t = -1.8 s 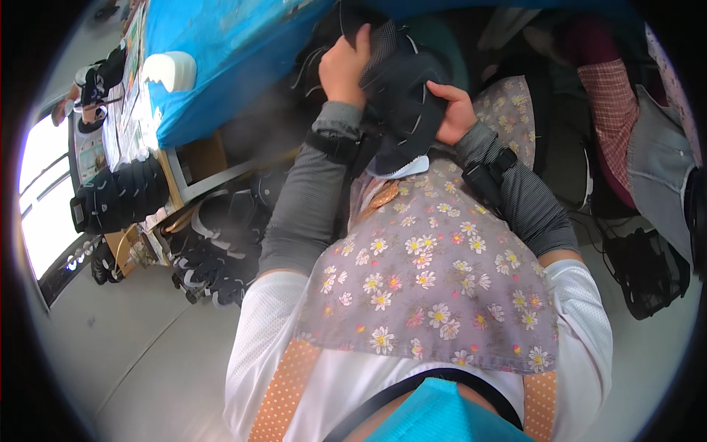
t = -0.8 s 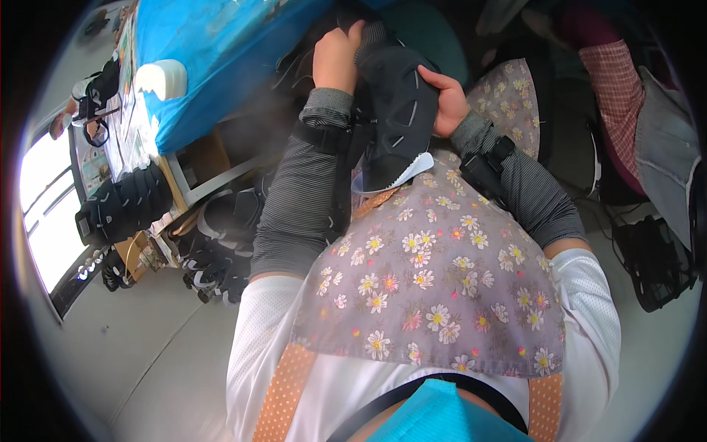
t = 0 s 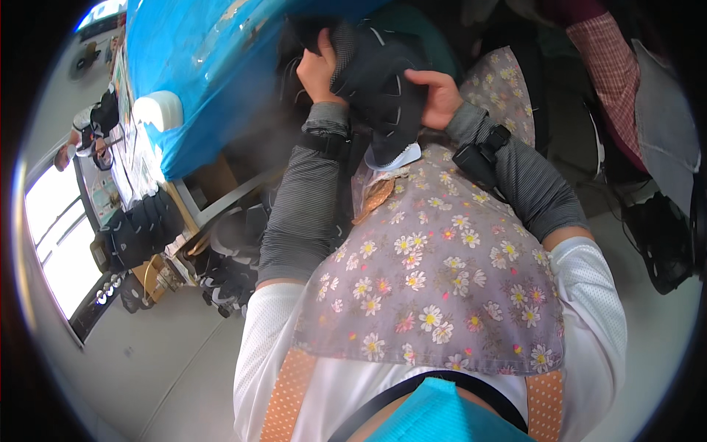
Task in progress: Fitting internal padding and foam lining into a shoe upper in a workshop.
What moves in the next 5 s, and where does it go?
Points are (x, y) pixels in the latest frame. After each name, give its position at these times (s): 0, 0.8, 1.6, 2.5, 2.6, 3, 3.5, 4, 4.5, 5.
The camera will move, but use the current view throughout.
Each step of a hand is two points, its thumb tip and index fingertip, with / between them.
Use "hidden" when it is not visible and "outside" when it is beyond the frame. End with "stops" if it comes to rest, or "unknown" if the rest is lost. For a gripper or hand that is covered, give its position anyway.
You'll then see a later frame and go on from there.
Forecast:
black shoe upper with mesh lining and white trim: (378, 86) (321, 127) (452, 65) (460, 140) (459, 145) (463, 123) (484, 140) (491, 133) (488, 133) (493, 120)
left hand: (324, 27)/(325, 39) (240, 139)/(219, 115) (155, 73)/(96, 79) (426, 16)/outside (396, 22)/(364, 3) outside (405, 25)/(381, 19) (427, 46)/(415, 47) (428, 45)/(416, 46) (420, 34)/(410, 33)
right hand: (405, 70)/(383, 75) (455, 141)/(356, 104) (483, 93)/(395, 43) (498, 130)/(435, 83) (495, 131)/(433, 84) (494, 126)/(437, 82) (486, 148)/(438, 107) (470, 181)/(432, 147) (472, 176)/(435, 144) unknown

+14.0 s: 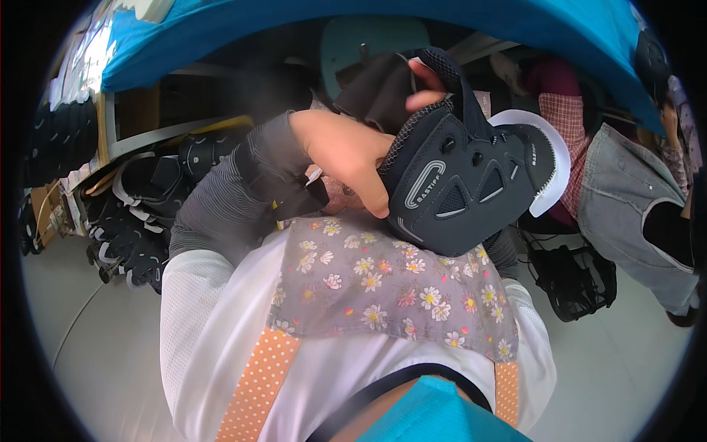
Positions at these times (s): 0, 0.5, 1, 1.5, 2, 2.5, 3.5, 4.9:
black shoe upper with mesh lining and white trim: (464, 177) (453, 176) (440, 105) (395, 16) (419, 45) (416, 17) (419, 58) (409, 76)
left hand: (375, 217)/(386, 205) (382, 202)/(364, 177) (368, 147)/(384, 107) (288, 60)/(313, 11) (268, 53)/(323, 13) (285, 68)/(290, 19) (256, 66)/(308, 16) (265, 69)/(327, 32)

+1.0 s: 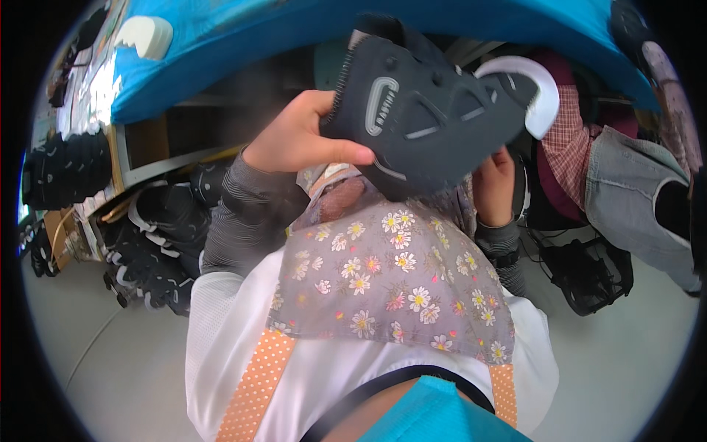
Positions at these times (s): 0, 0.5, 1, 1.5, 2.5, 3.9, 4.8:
black shoe upper with mesh lining and white trim: (429, 116) (375, 39) (404, 62) (394, 37) (400, 76) (394, 94) (430, 131)
left hand: (367, 163)/(378, 125) (285, 91)/(303, 43) (267, 86)/(313, 42) (284, 98)/(284, 51) (258, 99)/(299, 48) (266, 100)/(319, 61) (378, 145)/(389, 146)
right hand: (484, 133)/(479, 127) (455, 81)/(459, 94) (573, 78)/(583, 80) (418, 129)/(449, 122) (434, 115)/(438, 104) (437, 82)/(419, 113) (426, 161)/(436, 154)

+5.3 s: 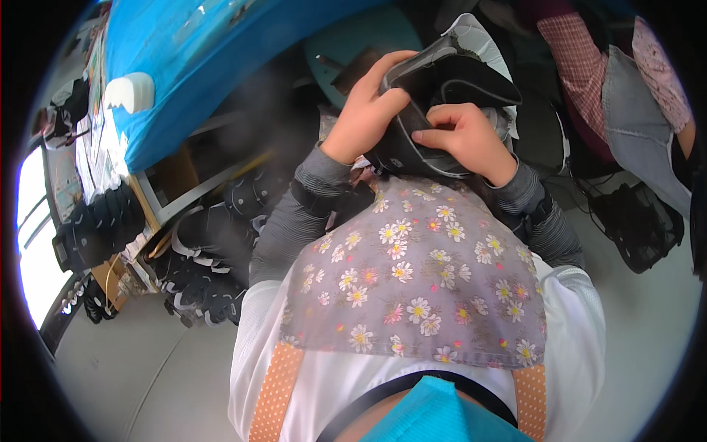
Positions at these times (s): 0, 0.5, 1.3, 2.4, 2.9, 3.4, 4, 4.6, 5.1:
black shoe upper with mesh lining and white trim: (440, 105) (445, 108) (446, 102) (455, 100) (457, 96) (451, 122) (448, 132) (450, 137) (449, 140)
left hand: (403, 96)/(417, 60) (399, 97)/(416, 61) (404, 105)/(415, 73) (413, 86)/(416, 76) (421, 64)/(406, 37) (412, 120)/(405, 62) (380, 128)/(398, 73) (390, 128)/(410, 78) (389, 123)/(406, 79)
right hand: (418, 136)/(426, 135) (423, 98)/(408, 109) (419, 116)/(418, 120) (433, 123)/(427, 118) (416, 119)/(432, 119) (434, 155)/(407, 124) (426, 135)/(426, 126) (415, 118)/(431, 114) (411, 110)/(430, 103)

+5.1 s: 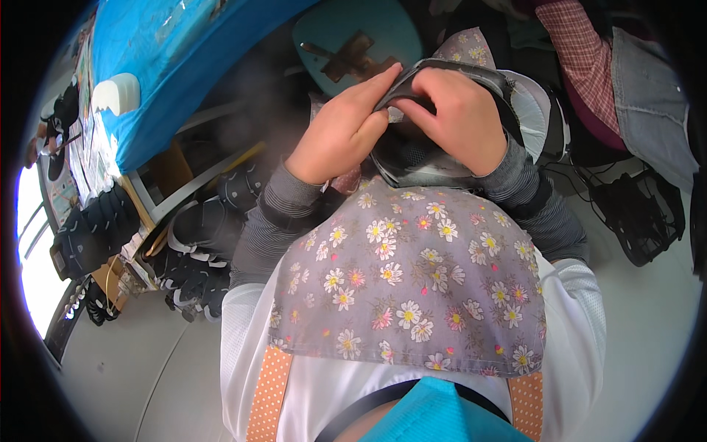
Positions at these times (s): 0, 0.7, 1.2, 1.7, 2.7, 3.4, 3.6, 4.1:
black shoe upper with mesh lining and white trim: (444, 127) (444, 128) (441, 125) (436, 130) (431, 128) (424, 131) stops
left hand: (380, 111)/(396, 64) (379, 117)/(395, 70) (367, 112)/(391, 68) (386, 106)/(386, 78) (392, 100)/(402, 82) (390, 109)/(395, 93) (386, 102)/(396, 85) (386, 102)/(399, 87)
right hand: (403, 97)/(422, 88) (399, 99)/(426, 93) (398, 132)/(415, 127) (401, 95)/(422, 93) (420, 102)/(436, 97) (424, 99)/(439, 98) (429, 105)/(444, 95) (425, 100)/(439, 98)

